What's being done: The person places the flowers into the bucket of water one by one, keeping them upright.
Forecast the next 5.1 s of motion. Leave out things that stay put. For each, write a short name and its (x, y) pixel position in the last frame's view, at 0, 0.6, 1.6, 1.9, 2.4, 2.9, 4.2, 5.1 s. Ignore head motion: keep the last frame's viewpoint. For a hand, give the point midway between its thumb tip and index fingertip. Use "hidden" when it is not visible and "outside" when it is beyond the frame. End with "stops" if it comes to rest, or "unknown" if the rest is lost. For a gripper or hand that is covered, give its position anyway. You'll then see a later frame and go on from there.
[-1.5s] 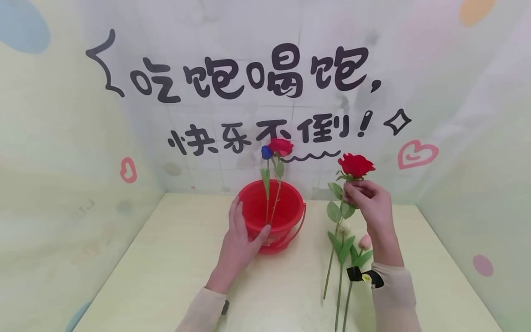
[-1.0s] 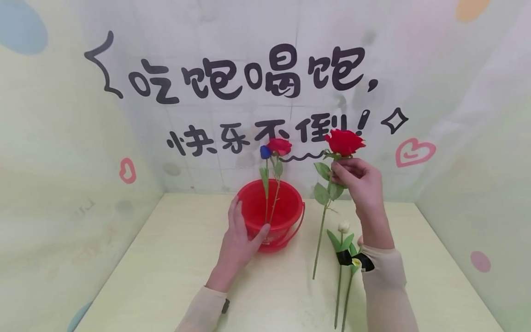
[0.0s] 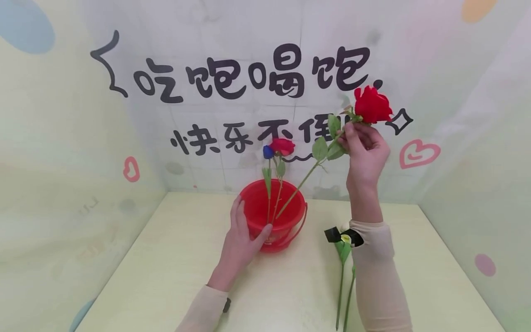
red rose with leafy stem: (324, 156) (297, 166) (279, 183) stops
right hand: (340, 123) (301, 137) (274, 159) (273, 159) (273, 159) (274, 162) (290, 170) (333, 190)

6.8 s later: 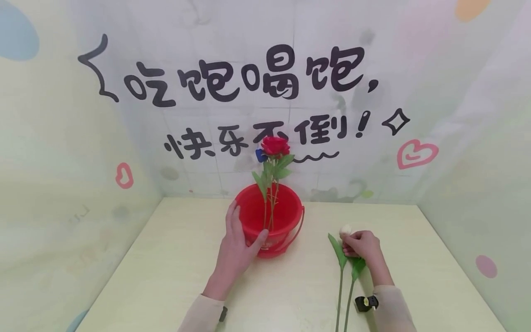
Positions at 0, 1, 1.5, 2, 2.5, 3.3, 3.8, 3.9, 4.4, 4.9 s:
white tulip: (342, 267) (342, 269) (343, 269) (340, 269) (342, 265) (332, 248) (325, 235) (325, 234) (313, 229) (296, 229)
right hand: (335, 239) (335, 243) (336, 242) (336, 241) (338, 234) (331, 213) (328, 197) (328, 195) (322, 186) (317, 181)

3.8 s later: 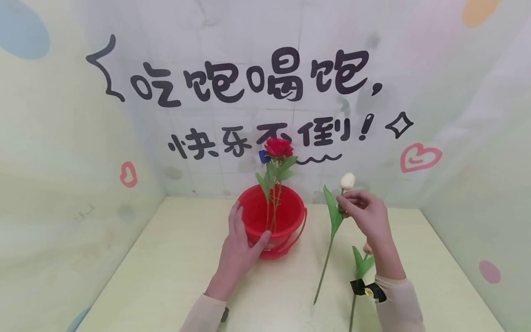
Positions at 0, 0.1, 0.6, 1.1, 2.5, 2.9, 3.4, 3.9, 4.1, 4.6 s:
white tulip: (333, 234) (333, 233) (325, 225) (315, 222) (311, 178) (300, 181) (282, 195) (271, 199) stops
right hand: (331, 199) (331, 197) (326, 188) (321, 183) (331, 150) (312, 154) (282, 168) (265, 178) (262, 179) (261, 181)

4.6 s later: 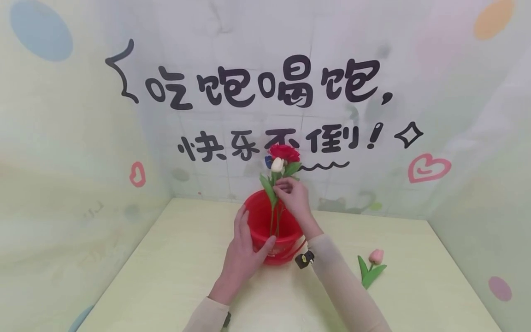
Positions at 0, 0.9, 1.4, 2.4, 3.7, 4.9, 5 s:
pink tulip: (365, 287) (365, 287) (365, 287) (365, 287) (366, 291) (370, 269) (366, 267)
right hand: (268, 185) (267, 185) (279, 180) (326, 210) (366, 264) (369, 237) (367, 234)

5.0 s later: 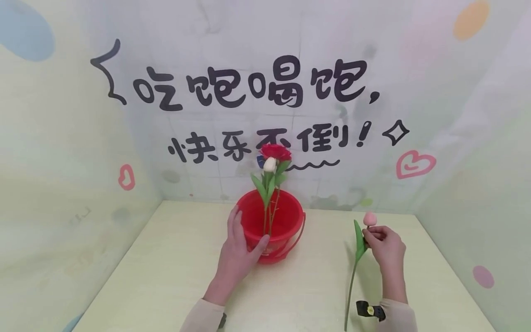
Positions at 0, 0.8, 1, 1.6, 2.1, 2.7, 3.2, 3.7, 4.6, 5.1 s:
pink tulip: (357, 262) (344, 245) (342, 242) (342, 228) (343, 208) (330, 172) (307, 173) (287, 183) (267, 201) (265, 205)
right hand: (358, 231) (348, 213) (345, 210) (347, 198) (357, 178) (350, 147) (322, 146) (293, 156) (262, 177) (258, 181)

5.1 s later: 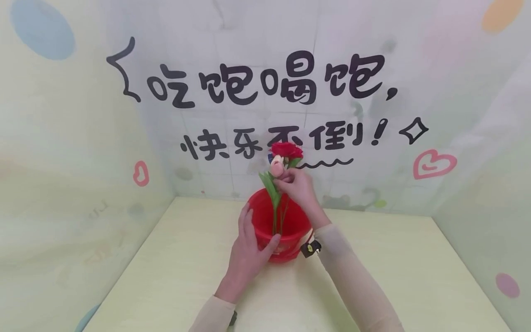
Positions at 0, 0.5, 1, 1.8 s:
right hand: (269, 180) (269, 184) (296, 198) (306, 201)

